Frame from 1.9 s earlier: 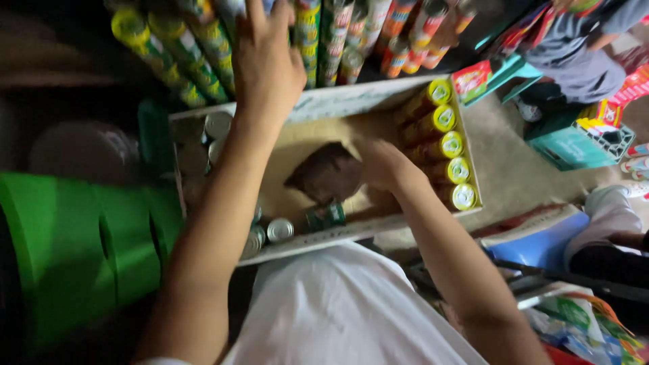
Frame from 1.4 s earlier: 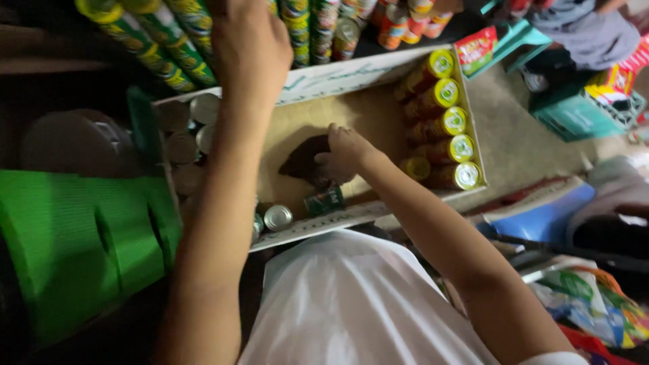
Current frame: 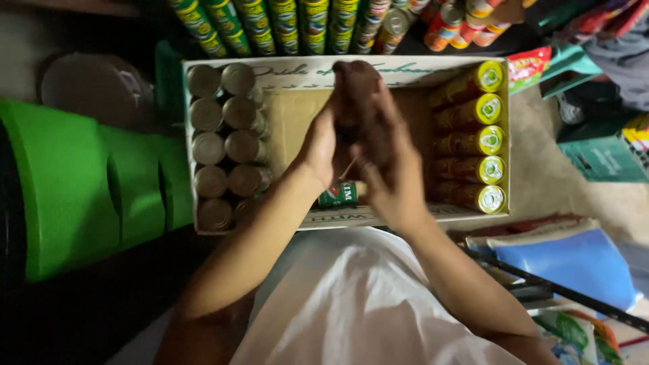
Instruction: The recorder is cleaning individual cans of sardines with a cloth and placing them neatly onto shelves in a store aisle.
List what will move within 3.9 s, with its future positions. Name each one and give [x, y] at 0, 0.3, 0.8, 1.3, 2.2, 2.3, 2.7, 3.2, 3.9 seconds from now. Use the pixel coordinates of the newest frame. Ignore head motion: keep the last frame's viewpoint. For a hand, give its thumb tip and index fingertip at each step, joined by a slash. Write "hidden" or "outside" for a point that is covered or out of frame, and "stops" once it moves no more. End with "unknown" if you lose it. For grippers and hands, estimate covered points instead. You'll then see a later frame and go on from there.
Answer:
brown cloth: [363, 106] [332, 98] [343, 99] [328, 112] [346, 113] [334, 120] [355, 119] [354, 130] [361, 169]
red sardine can with yellow lid: [345, 120] [326, 113] [333, 118] [324, 130] [328, 134] [321, 135] [334, 140] [333, 125] [309, 109]
left hand: [344, 94]/[369, 86] [319, 105]/[340, 89] [312, 101]/[346, 103] [314, 105]/[339, 100] [310, 101]/[342, 117] [305, 102]/[334, 106] [316, 112]/[339, 118] [315, 103]/[340, 104] [325, 112]/[321, 89]
right hand: [369, 159]/[375, 95] [334, 114]/[340, 68] [339, 127]/[343, 77] [326, 151]/[325, 96] [336, 137]/[337, 84] [333, 158]/[330, 101] [342, 129]/[351, 92] [342, 142]/[347, 114] [330, 163]/[347, 148]

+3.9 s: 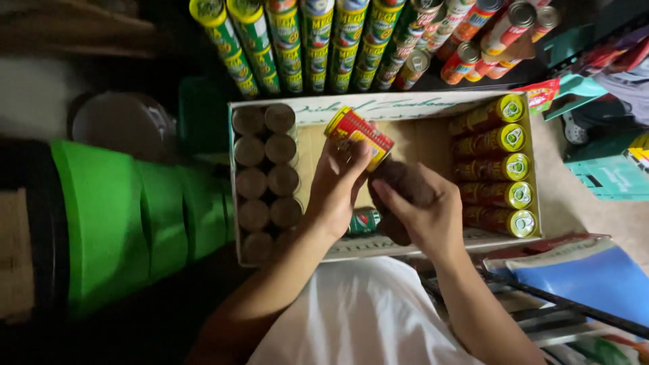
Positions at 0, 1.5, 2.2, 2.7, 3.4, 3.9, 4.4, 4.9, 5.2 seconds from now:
brown cloth: [402, 193] [422, 177] [424, 178] [468, 144] [418, 149] [388, 152] stops
red sardine can with yellow lid: [359, 138] [410, 150] [393, 161] [400, 135] [387, 143] [432, 152] outside outside outside
left hand: [373, 141]/[358, 118] [400, 173]/[416, 137] [376, 170]/[406, 142] [392, 167]/[397, 117] [359, 149]/[371, 133] [381, 169]/[391, 138] [441, 15]/outside [411, 17]/outside [415, 17]/outside
right hand: [369, 187]/[385, 172] [408, 187]/[422, 174] [401, 182]/[420, 187] [436, 157]/[457, 130] [419, 178]/[412, 147] [419, 184]/[429, 143] outside outside outside

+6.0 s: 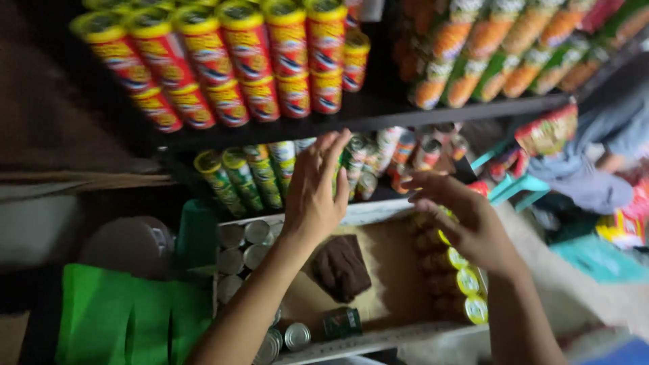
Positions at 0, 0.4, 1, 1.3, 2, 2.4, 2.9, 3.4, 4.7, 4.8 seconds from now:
brown cloth: [341, 269] [341, 269] [341, 269] [341, 269] [330, 257] [318, 266] [314, 268] [319, 266] [308, 266] [311, 243]
red sardine can with yellow lid: [427, 213] [427, 213] [422, 219] [375, 235] [295, 294] [303, 279] [314, 245] [329, 240] [301, 263] [306, 262]
left hand: [343, 171]/[353, 132] [394, 245]/[418, 223] [413, 233]/[413, 223] [384, 246]/[376, 234] [277, 276]/[299, 268] [286, 256]/[301, 254] [300, 237]/[326, 235] [312, 225]/[333, 231] [286, 235]/[302, 234] [285, 240]/[304, 240]
right hand: [410, 208]/[402, 180] [465, 279]/[462, 257] [465, 287]/[459, 275] [417, 286]/[410, 273] [327, 267]/[344, 241] [307, 277]/[317, 256] [302, 284]/[305, 260] [318, 283]/[317, 268] [296, 276]/[309, 267] [298, 259]/[313, 257]

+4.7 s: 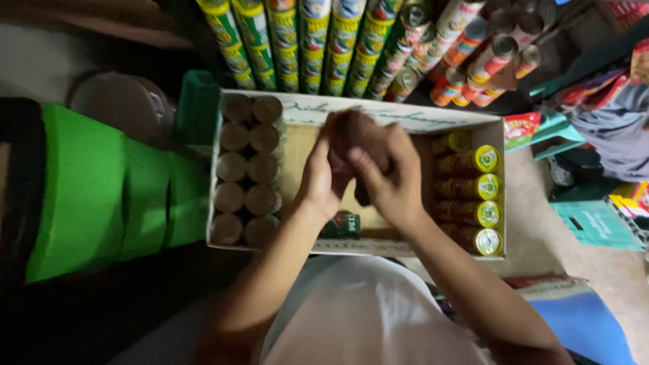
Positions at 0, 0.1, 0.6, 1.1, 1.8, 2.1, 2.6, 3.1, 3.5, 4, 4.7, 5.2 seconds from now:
brown cloth: [363, 144] [375, 116] [357, 146] [356, 149] [346, 167] [370, 135] [366, 147] [361, 160] [393, 138] [356, 149] stops
red sardine can with yellow lid: [341, 147] [345, 147] [319, 139] [291, 125] [292, 112] [297, 125] [314, 129] [331, 152] [291, 149] [364, 124] [448, 104] outside
left hand: [329, 112]/[343, 117] [325, 119]/[344, 125] [302, 113]/[333, 116] [320, 112]/[333, 108] [309, 112]/[309, 90] [344, 130]/[321, 96] [349, 137]/[339, 109] [357, 154]/[347, 138] [335, 143]/[307, 120] [368, 146]/[352, 102] [436, 202]/[462, 141] unknown
right hand: [346, 153]/[361, 146] [353, 134]/[368, 135] [331, 155]/[347, 135] [338, 167]/[342, 157] [330, 166]/[344, 175] [341, 153]/[353, 133] [356, 153]/[347, 128] [353, 173]/[353, 150] [373, 163]/[382, 128] [369, 157]/[389, 113] [429, 132]/[410, 105] [481, 12]/outside

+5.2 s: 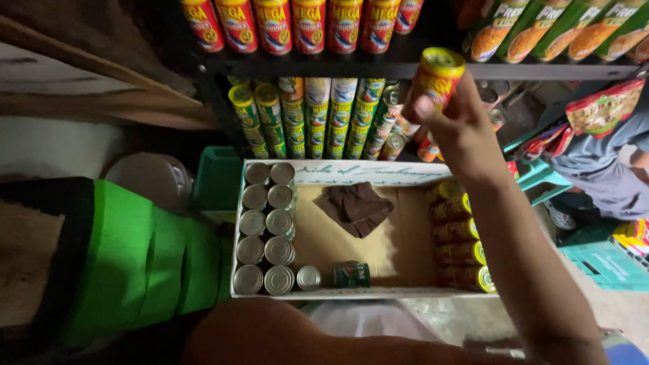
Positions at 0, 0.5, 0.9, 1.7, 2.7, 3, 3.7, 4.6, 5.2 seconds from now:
red sardine can with yellow lid: [436, 81] outside outside outside outside outside hidden hidden hidden
red sardine can with yellow lid: [461, 205] [461, 205] [461, 205] [461, 205] hidden hidden hidden [478, 194] [410, 190]
right hand: [417, 103]/[421, 70] outside outside outside [396, 22]/outside [397, 21]/outside [399, 48]/outside [493, 242]/[501, 230] [496, 229]/[503, 216]

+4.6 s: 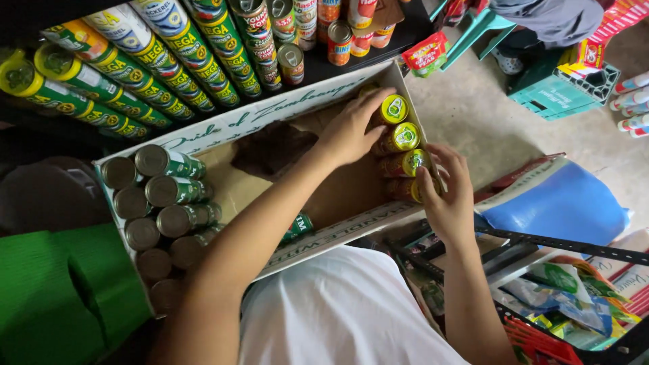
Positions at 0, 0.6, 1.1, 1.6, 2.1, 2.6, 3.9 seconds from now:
brown cloth: [272, 150] [272, 150] [263, 156] [260, 153] [226, 178] [228, 188] [225, 178]
red sardine can with yellow lid: [389, 111] [296, 143] [210, 200] [213, 191] [219, 199] [217, 167] [205, 165]
left hand: [381, 127]/[387, 84] [294, 143]/[282, 120] [184, 187]/[224, 178] [188, 177]/[218, 169] [212, 173]/[236, 173] [192, 152]/[221, 141] [178, 151]/[215, 143]
right hand: [417, 166]/[426, 145] [416, 153]/[420, 134] [258, 169]/[268, 134] [232, 167]/[249, 147] [198, 200]/[218, 196] [192, 190]/[211, 177] [192, 195]/[212, 178]

